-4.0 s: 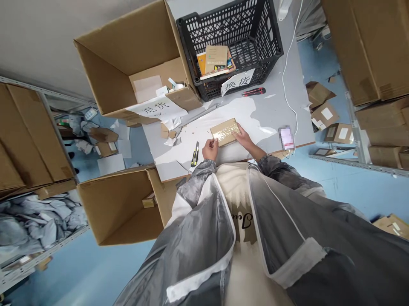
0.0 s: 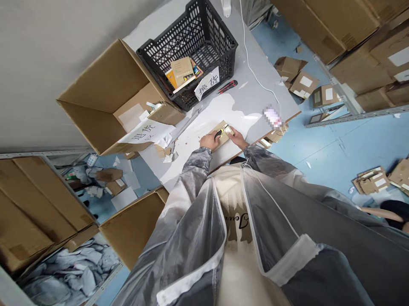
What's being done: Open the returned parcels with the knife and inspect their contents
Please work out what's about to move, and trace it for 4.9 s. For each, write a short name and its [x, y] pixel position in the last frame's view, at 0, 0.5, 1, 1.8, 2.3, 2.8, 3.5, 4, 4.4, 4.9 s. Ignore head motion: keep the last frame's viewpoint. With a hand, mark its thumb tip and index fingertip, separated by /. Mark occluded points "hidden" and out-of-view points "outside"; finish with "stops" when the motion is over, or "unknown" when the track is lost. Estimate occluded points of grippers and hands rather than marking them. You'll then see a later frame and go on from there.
black and yellow utility knife: [219, 133] [220, 136] [211, 143] [200, 156] [198, 159] [198, 156] [199, 154] [200, 161] stops
left hand: [218, 137]/[217, 134] [221, 139]/[220, 133] [212, 146]/[213, 142] [204, 155]/[204, 153] [202, 157]/[202, 156] [202, 155]/[205, 158] [203, 155]/[206, 156] [204, 160]/[205, 161] [204, 160]/[204, 160] [207, 158]/[207, 157]

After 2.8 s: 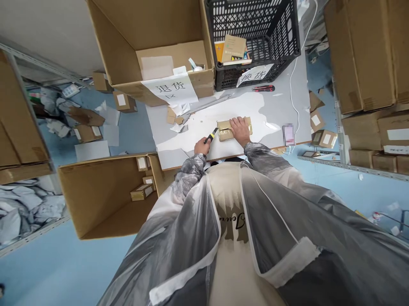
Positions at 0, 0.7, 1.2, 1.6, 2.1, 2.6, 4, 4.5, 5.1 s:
small brown cardboard parcel: [234, 129] [234, 129] [233, 129] [233, 129] [233, 130] [240, 127] [237, 130] [241, 133] [249, 137]
black and yellow utility knife: [210, 138] [212, 138] [210, 144] [209, 143] [212, 142] [218, 144] [217, 135] [219, 133] [222, 141]
left hand: [209, 140]/[210, 144] [210, 140]/[212, 143] [210, 146]/[209, 147] [210, 145]/[209, 145] [214, 144]/[212, 144] [219, 146]/[217, 145] [215, 139]/[214, 139] [217, 136]/[215, 137] [221, 143]/[222, 147]
right hand: [229, 128]/[229, 120] [229, 127]/[228, 121] [228, 124]/[227, 121] [230, 119]/[230, 121] [235, 114]/[239, 121] [231, 133]/[233, 129] [245, 140]/[245, 132] [239, 144]/[243, 143] [242, 134]/[243, 134]

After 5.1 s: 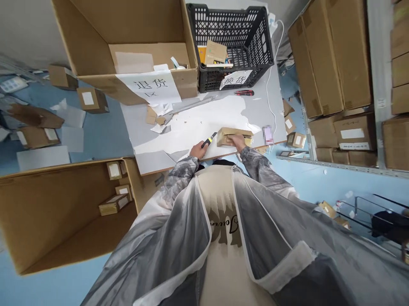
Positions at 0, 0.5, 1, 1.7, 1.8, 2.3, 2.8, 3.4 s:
black and yellow utility knife: [208, 142] [214, 143] [215, 142] [213, 141] [215, 142] [212, 139] [214, 140] [215, 154]
left hand: [207, 144]/[207, 149] [214, 145]/[214, 150] [215, 145]/[215, 149] [213, 143]/[214, 149] [214, 143]/[214, 149] [212, 140]/[213, 145] [214, 143]/[213, 149] [215, 155]/[215, 159]
right hand: [227, 135]/[228, 135] [225, 136]/[226, 128] [225, 131]/[225, 126] [227, 127]/[227, 122] [227, 127]/[226, 122] [223, 131]/[224, 125] [223, 131]/[223, 126] [222, 127]/[222, 129]

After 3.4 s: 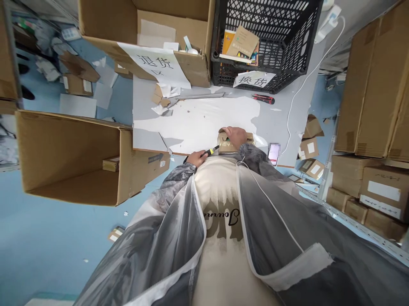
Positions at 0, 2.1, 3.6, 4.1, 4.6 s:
small brown cardboard parcel: [235, 142] [240, 135] [220, 144] [214, 149] [214, 140]
black and yellow utility knife: [208, 153] [202, 140] [197, 131] [195, 130] [188, 134]
left hand: [207, 154]/[206, 158] [202, 143]/[201, 145] [205, 134]/[198, 136] [204, 136]/[198, 137] [194, 138]/[193, 140]
right hand: [224, 128]/[225, 131] [243, 148]/[243, 149] unknown

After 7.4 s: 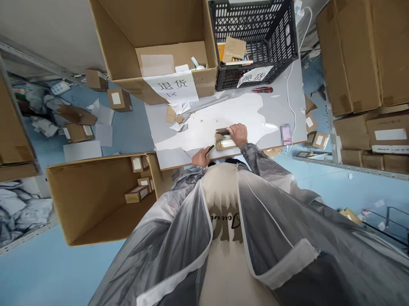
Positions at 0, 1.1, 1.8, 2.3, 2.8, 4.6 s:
small brown cardboard parcel: [230, 139] [232, 142] [229, 133] [228, 132] [241, 133] [240, 135]
black and yellow utility knife: [209, 150] [209, 147] [209, 154] [199, 146] [212, 145] [216, 144]
left hand: [209, 153]/[209, 147] [208, 148]/[208, 146] [208, 155]/[208, 152] [198, 146]/[198, 145] [210, 146]/[210, 146] [217, 147]/[215, 143]
right hand: [226, 128]/[229, 132] [228, 150]/[225, 143] [226, 143]/[223, 136] [232, 141]/[230, 134] [225, 122]/[228, 128] [236, 124]/[238, 125]

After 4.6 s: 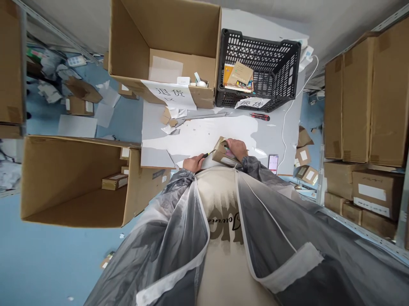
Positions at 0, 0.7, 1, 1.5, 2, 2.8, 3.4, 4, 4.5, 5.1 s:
small brown cardboard parcel: [228, 153] [226, 154] [226, 155] [224, 158] [224, 157] [229, 158] [225, 158] [221, 149] [220, 146] [220, 145]
black and yellow utility knife: [204, 156] [207, 150] [206, 150] [205, 156] [205, 155] [194, 151] [190, 140] [188, 144] [188, 144] hidden
left hand: [204, 159]/[203, 155] [203, 151]/[206, 152] [204, 150]/[207, 153] [204, 157]/[205, 155] [203, 158]/[203, 154] [192, 154]/[192, 150] [196, 147]/[193, 139] [205, 149]/[206, 140] [207, 142]/[203, 140] [208, 140]/[203, 133]
right hand: [227, 142]/[229, 143] [223, 146]/[226, 147] [222, 147]/[226, 148] [222, 152]/[223, 150] [224, 147]/[224, 148] [234, 149]/[237, 148] [231, 164]/[238, 157] [238, 151]/[234, 156] [237, 144]/[241, 154] [239, 144]/[243, 140]

